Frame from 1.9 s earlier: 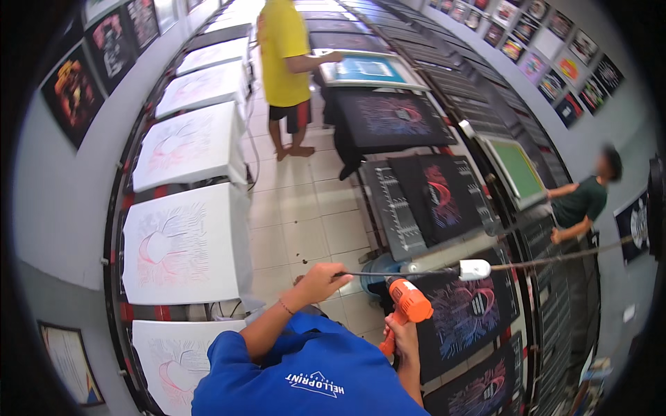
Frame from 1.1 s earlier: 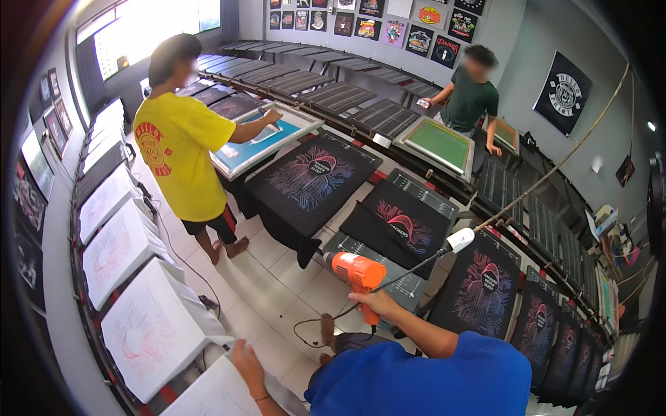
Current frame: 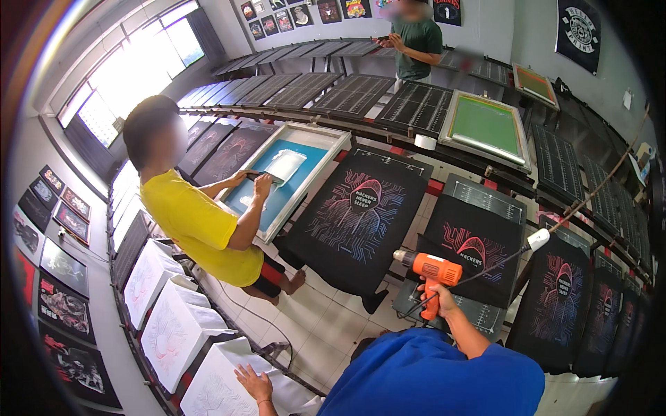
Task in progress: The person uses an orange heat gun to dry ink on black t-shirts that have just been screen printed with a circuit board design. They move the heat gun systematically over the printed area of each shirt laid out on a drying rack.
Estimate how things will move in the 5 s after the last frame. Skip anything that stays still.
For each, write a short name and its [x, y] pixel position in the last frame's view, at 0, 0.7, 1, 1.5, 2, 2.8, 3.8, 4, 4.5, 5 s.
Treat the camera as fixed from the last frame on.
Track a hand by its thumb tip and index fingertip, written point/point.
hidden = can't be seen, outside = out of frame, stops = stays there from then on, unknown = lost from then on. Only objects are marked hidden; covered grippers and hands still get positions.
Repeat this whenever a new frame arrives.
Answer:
orange heat gun: [436, 271] [439, 268] [443, 266] [441, 266] [441, 266] [441, 266] [441, 266] [442, 266] [441, 265] [421, 256]
left hand: [264, 375]/[248, 366] [269, 376]/[254, 370] [268, 374]/[262, 372] [266, 375]/[261, 374] [266, 375]/[261, 374] [265, 375]/[261, 374] [266, 375]/[261, 375] [267, 374]/[262, 374] [266, 375]/[262, 375] [341, 321]/[340, 314]
right hand: [432, 287]/[422, 279] [435, 283]/[426, 276] [438, 282]/[429, 275] [437, 282]/[427, 275] [437, 281]/[428, 273] [436, 281]/[427, 274] [437, 280]/[428, 273] [437, 280]/[428, 273] [437, 281]/[429, 273] [415, 277]/[408, 271]

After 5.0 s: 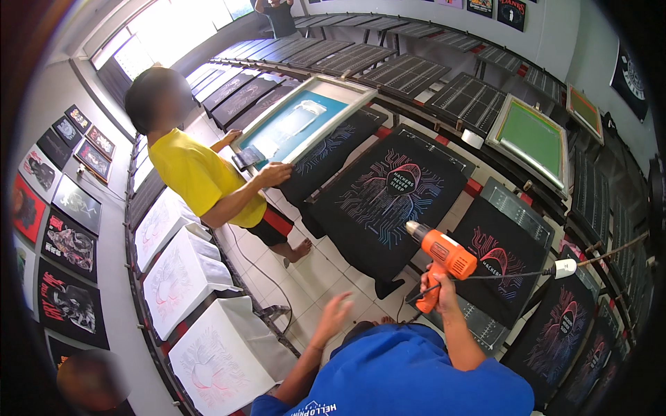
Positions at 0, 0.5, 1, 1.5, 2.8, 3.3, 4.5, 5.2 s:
orange heat gun: [446, 255] [425, 242] [414, 195] [396, 135] [399, 145] [400, 146] [414, 155] [411, 157]
power cord with white plug: [563, 268] [551, 250] [393, 144] [361, 140] [367, 174] [362, 157] [365, 170] [368, 168]
left hand: [351, 303]/[350, 295] [365, 269]/[363, 268] [275, 176]/[275, 178] stops
right hand: [435, 275]/[430, 267] [407, 268]/[412, 256] [399, 224]/[406, 213] [386, 156]/[391, 162] [388, 165]/[388, 175] [388, 166]/[388, 176] [404, 174]/[401, 184] [399, 176]/[398, 186]

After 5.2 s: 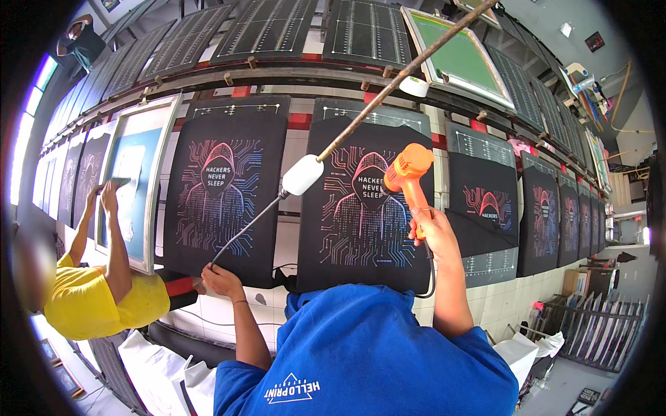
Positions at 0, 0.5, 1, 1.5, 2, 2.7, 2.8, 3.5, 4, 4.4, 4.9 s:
orange heat gun: [408, 170] [387, 168] [386, 171] [397, 173] [404, 177] [389, 153] [392, 150] [425, 177] [400, 211] [305, 214] [192, 177]
power cord with white plug: [303, 175] [287, 160] [297, 174] [295, 170] [293, 167] [267, 170] [268, 167] [279, 159] [321, 168] [333, 165] [251, 154]
left hand: [211, 265]/[210, 266] [211, 264]/[210, 264] [211, 264]/[210, 265] [212, 265]/[210, 265] [211, 266]/[211, 266] [207, 262]/[205, 262] [207, 262]/[205, 262] [209, 264]/[210, 265] [212, 280]/[211, 286] [198, 273]/[199, 277] [144, 244]/[147, 250]
right hand: [413, 208]/[411, 216] [395, 211]/[392, 217] [395, 214]/[393, 219] [403, 218]/[402, 222] [409, 221]/[408, 226] [387, 198]/[385, 206] [388, 196]/[386, 204] [425, 217]/[416, 218] [400, 260]/[396, 254] [306, 264]/[302, 248] [195, 215]/[208, 200]

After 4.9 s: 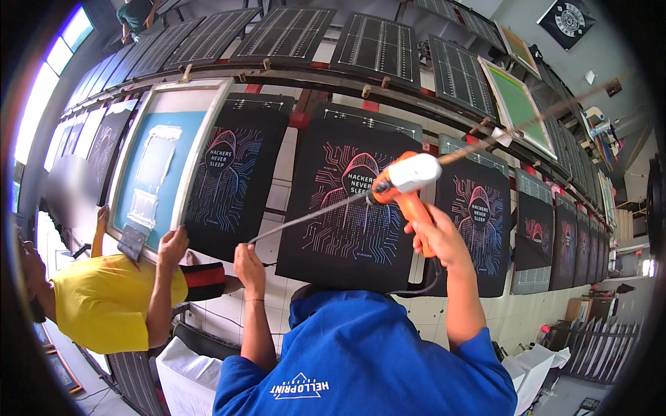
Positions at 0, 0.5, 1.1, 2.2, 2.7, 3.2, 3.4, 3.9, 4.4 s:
orange heat gun: [401, 185] [373, 150] [366, 150] [369, 154] [372, 157] [379, 158] [380, 160] [391, 159] [384, 170]
power cord with white plug: [413, 173] [292, 130] [325, 172] [316, 143] [325, 154] [312, 137] [325, 144] [324, 144] [329, 149]
left hand: [250, 246]/[250, 253] [221, 235]/[223, 243] stops
right hand: [415, 222]/[409, 210] [382, 178]/[380, 182] [375, 181]/[373, 183] [380, 184]/[377, 185] [381, 189]/[378, 189] [389, 190]/[386, 189] [391, 192]/[387, 189] [400, 188]/[396, 187] [397, 202]/[392, 200]

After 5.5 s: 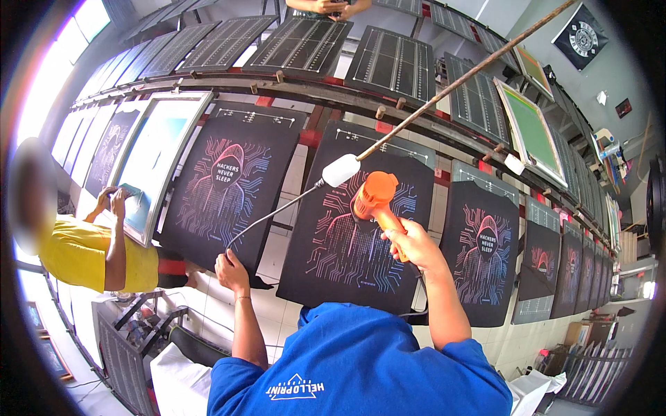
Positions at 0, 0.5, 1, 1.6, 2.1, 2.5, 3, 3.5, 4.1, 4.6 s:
orange heat gun: [376, 196] [379, 190] [406, 200] [433, 232] [431, 226] [419, 234] [411, 246] [387, 243] [238, 209] [196, 135]
power cord with white plug: [340, 171] [340, 164] [339, 157] [351, 160] [348, 158] [346, 156] [342, 150] [340, 169] [265, 158] [190, 135]
right hand: [387, 231]/[384, 228] [386, 226]/[383, 223] [408, 236]/[405, 229] [423, 268]/[422, 257] [419, 268]/[416, 258] [408, 279]/[404, 266] [402, 297]/[395, 278] [382, 297]/[375, 277] [239, 257]/[243, 254] [191, 169]/[202, 178]

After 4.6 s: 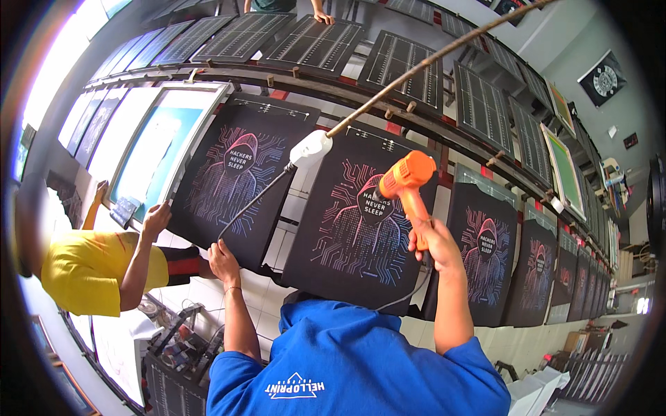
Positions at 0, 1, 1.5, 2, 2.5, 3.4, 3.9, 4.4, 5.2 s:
orange heat gun: [408, 177] [386, 173] [390, 174] [403, 179] [410, 184] [414, 193] [411, 190] [400, 186] [390, 190]
power cord with white plug: [310, 150] [323, 170] [327, 174] [332, 188] [319, 170] [322, 176] [319, 168] [325, 179] [326, 179]
right hand: [416, 219]/[410, 224] [388, 209]/[386, 218] [394, 209]/[391, 218] [404, 213]/[398, 220] [414, 217]/[407, 224] [416, 228]/[409, 232] [409, 227]/[404, 232] [401, 224]/[396, 229] [393, 229]/[390, 233]

